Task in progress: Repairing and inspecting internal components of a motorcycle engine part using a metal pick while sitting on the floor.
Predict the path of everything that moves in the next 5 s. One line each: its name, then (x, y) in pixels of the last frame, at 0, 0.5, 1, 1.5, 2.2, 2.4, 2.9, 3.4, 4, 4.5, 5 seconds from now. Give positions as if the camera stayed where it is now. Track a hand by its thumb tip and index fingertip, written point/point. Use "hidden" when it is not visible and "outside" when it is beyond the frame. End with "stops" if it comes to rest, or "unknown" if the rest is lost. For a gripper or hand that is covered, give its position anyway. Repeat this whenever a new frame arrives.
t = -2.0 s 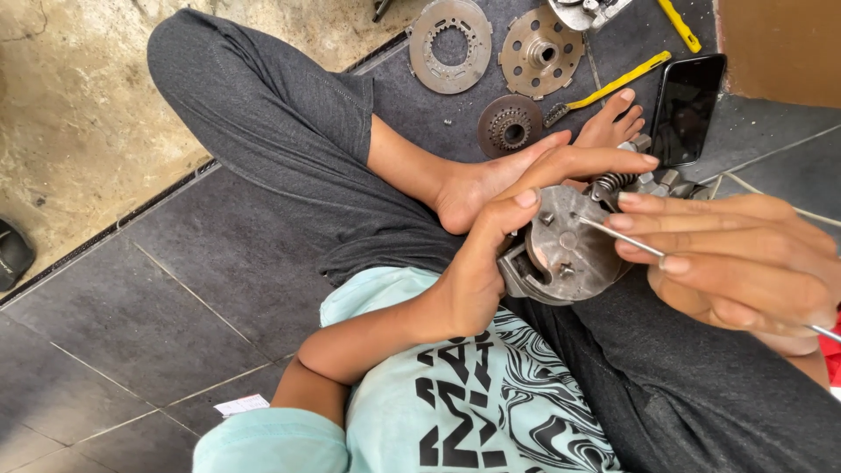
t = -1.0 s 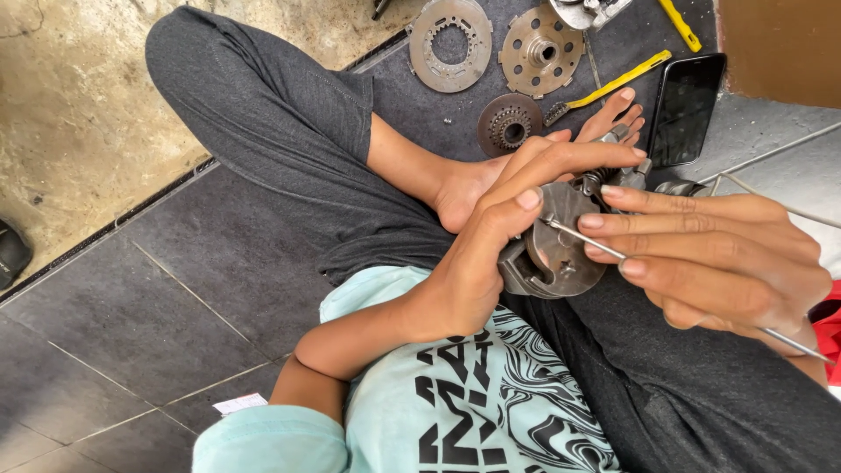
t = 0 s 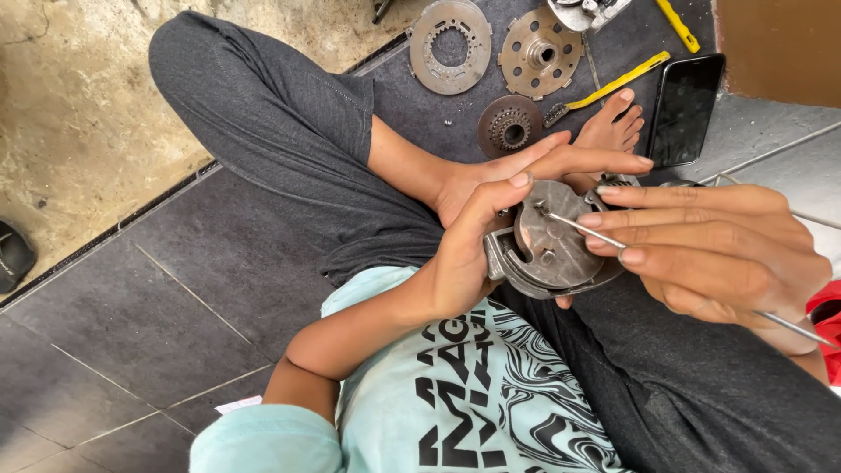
metal gear selector assembly with spring: (559, 236) (557, 234) (558, 242) (567, 243) (547, 245) (548, 250) (549, 245) (483, 163) (493, 171) (497, 157) (486, 121)
thin metal pick: (690, 279) (703, 263) (693, 281) (690, 292) (725, 196) (742, 155) (738, 123) outside (597, 55) (621, 72) (644, 43)
left hand: (526, 174)/(632, 161) (518, 161)/(633, 161) (536, 199)/(644, 170) (540, 199)/(636, 176) (513, 214)/(616, 135) (512, 220)/(615, 152) (509, 206)/(619, 149) (452, 123)/(507, 69) (483, 135)/(514, 117) (492, 130)/(513, 109) (478, 106)/(494, 67)
right hand: (629, 278)/(621, 261) (674, 255)/(617, 233) (637, 292)/(634, 275) (632, 310)/(625, 270) (759, 201)/(717, 191) (806, 149)/(762, 136) (789, 108)/(746, 107) outside (610, 51)/(590, 49) (630, 67)/(617, 66) unknown

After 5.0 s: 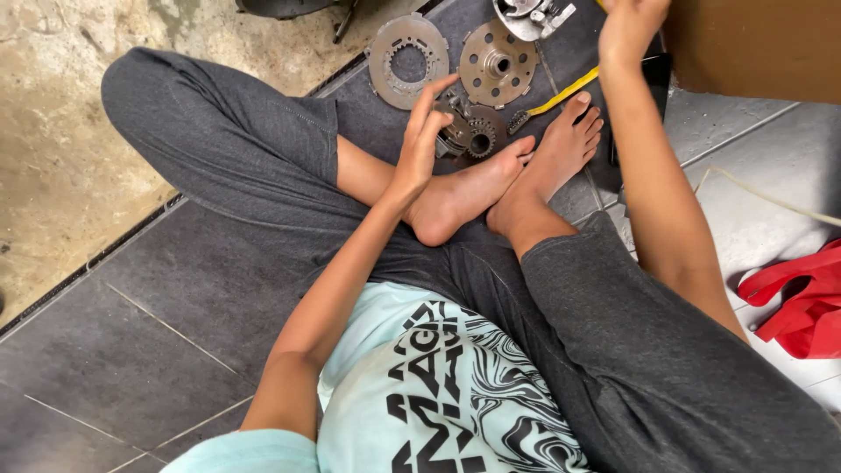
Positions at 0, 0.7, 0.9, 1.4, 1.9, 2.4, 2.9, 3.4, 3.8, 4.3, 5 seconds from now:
metal gear selector assembly with spring: (453, 131) (461, 141) (462, 141) (457, 146) (457, 146) (455, 149) (453, 149) (452, 150) (452, 150) (453, 149) (460, 147)
thin metal pick: (599, 46) outside (628, 9) outside outside outside outside outside outside outside outside
left hand: (445, 117)/(457, 79) (453, 129)/(470, 95) (453, 132)/(470, 100) (448, 137)/(466, 106) (448, 135)/(465, 104) (445, 137)/(463, 106) (444, 136)/(461, 105) (443, 136)/(460, 105) (442, 136)/(460, 105) (442, 135)/(459, 105) (443, 135)/(466, 100)

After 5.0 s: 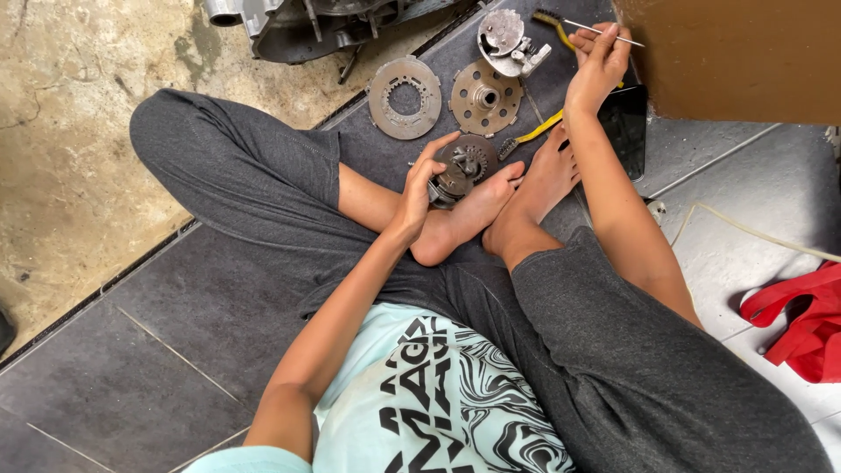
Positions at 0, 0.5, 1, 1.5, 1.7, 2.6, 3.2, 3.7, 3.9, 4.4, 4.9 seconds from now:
metal gear selector assembly with spring: (455, 179) (502, 232) (513, 288) (515, 286) (514, 286) (508, 287) (509, 285) (488, 271) (478, 258) (482, 248) (477, 249)
thin metal pick: (603, 33) (689, 143) (647, 293) (631, 330) (631, 342) (612, 211) (625, 208) (658, 25) hidden hidden hidden
left hand: (439, 168)/(459, 137) (452, 181)/(558, 187) (474, 229)/(553, 232) (480, 229)/(572, 225) (479, 230)/(566, 223) (484, 257)/(547, 242) (479, 253)/(533, 232) (451, 239)/(543, 236) (444, 221)/(539, 220) (446, 211)/(542, 213) (440, 217)/(538, 210)
right hand: (616, 28)/(596, 28) (744, 138)/(718, 120) (645, 332)/(635, 297) (586, 350)/(600, 308) (584, 366)/(589, 307) (609, 223)/(586, 217) (636, 215)/(607, 204) (627, 15)/(613, 16) (592, 33)/(577, 25) (579, 38)/(570, 29) (571, 40)/(563, 32)

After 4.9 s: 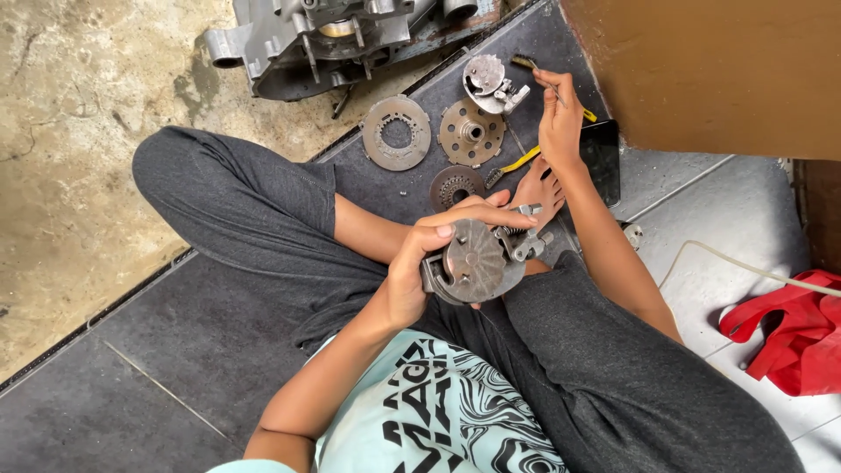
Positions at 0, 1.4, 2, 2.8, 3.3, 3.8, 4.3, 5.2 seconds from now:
metal gear selector assembly with spring: (477, 259) hidden hidden hidden (439, 301) (460, 287) (457, 311) (451, 319)
thin metal pick: hidden hidden hidden hidden hidden (678, 262) (617, 334) (626, 321)
left hand: (446, 229)/(529, 225) (584, 290)/(608, 210) (647, 224)/(642, 180) (658, 421)/(714, 225) (348, 287)/(494, 183) (384, 257)/(515, 192) (407, 316)/(503, 237) (410, 318)/(503, 241)
right hand: (547, 84)/(540, 77) (560, 74)/(553, 63) (533, 48)/(528, 37) (562, 34)/(556, 17) (639, 51)/(638, 42) (722, 269)/(757, 221) (592, 333)/(658, 277) (657, 349)/(637, 293)

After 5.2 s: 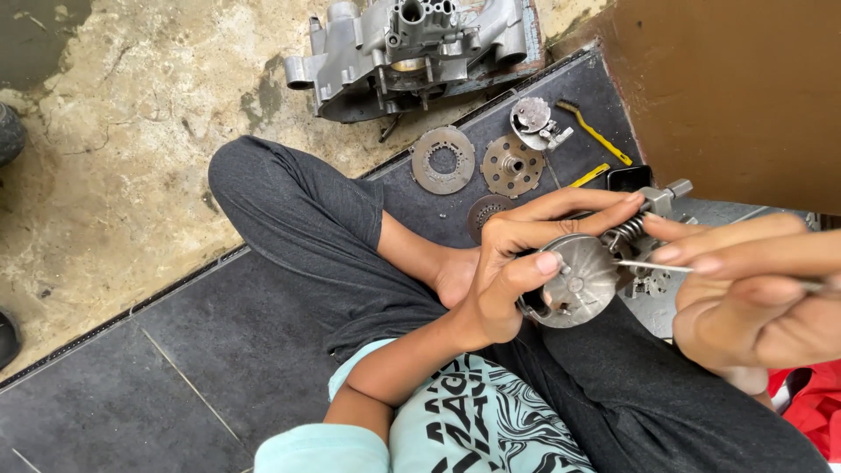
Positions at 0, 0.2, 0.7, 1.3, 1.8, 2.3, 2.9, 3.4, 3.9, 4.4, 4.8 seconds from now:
metal gear selector assembly with spring: (581, 273) (580, 269) (586, 271) (574, 268) (570, 262) (566, 251) (569, 249) (571, 245) (568, 246) (563, 248) (562, 243)
thin metal pick: (736, 276) (720, 281) (715, 288) (708, 281) (700, 301) (702, 290) (704, 282) (712, 276) (705, 262) (689, 239) (695, 255)
left hand: (550, 267)/(627, 215) (545, 251)/(623, 212) (543, 238)/(629, 207) (517, 221)/(608, 206) (540, 225)/(604, 186) (615, 292)/(597, 168) (608, 284)/(593, 162) (605, 284)/(582, 153) (597, 286)/(569, 142) (592, 286)/(556, 132) (591, 280)/(554, 127)
right hand: (769, 291)/(743, 257) (724, 285)/(740, 249) (687, 272)/(669, 270) (706, 274)/(673, 259) (662, 287)/(641, 275) (679, 283)/(659, 276) (780, 312)/(732, 247) (750, 298)/(757, 260) (667, 267)/(698, 255) (642, 249)/(663, 251) (640, 260)/(655, 267)

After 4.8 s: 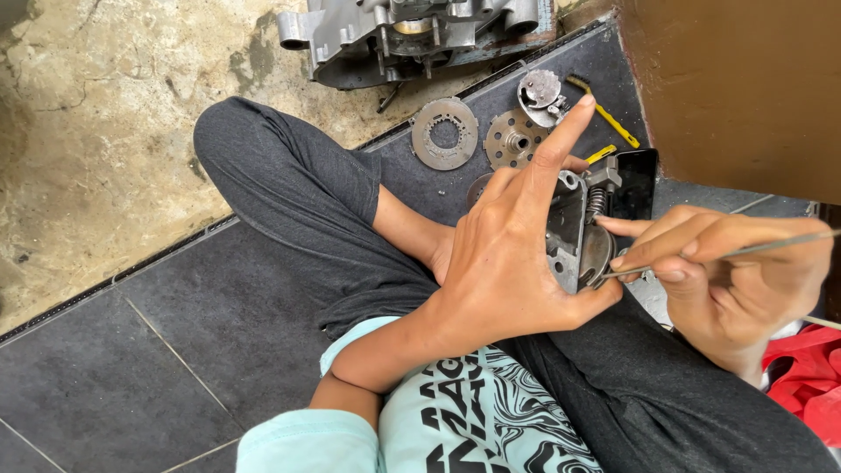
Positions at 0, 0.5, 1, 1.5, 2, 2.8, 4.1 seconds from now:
metal gear selector assembly with spring: (581, 236) (581, 237) (613, 257) (619, 274) (616, 245) stops
thin metal pick: (723, 254) (730, 274) (751, 319) (791, 331) (788, 310) (772, 297) (737, 311)
left hand: (608, 276)/(582, 109) (617, 271)/(576, 112) (631, 302)/(639, 169) (636, 335)/(634, 206) (585, 235)/(641, 185) (596, 244)/(643, 190) (593, 251)/(619, 187)
right hand: (662, 256)/(677, 264) (764, 273)/(769, 260) (777, 339)/(812, 311) outside outside/(827, 296) (788, 302)/(755, 289) (781, 341)/(733, 283)

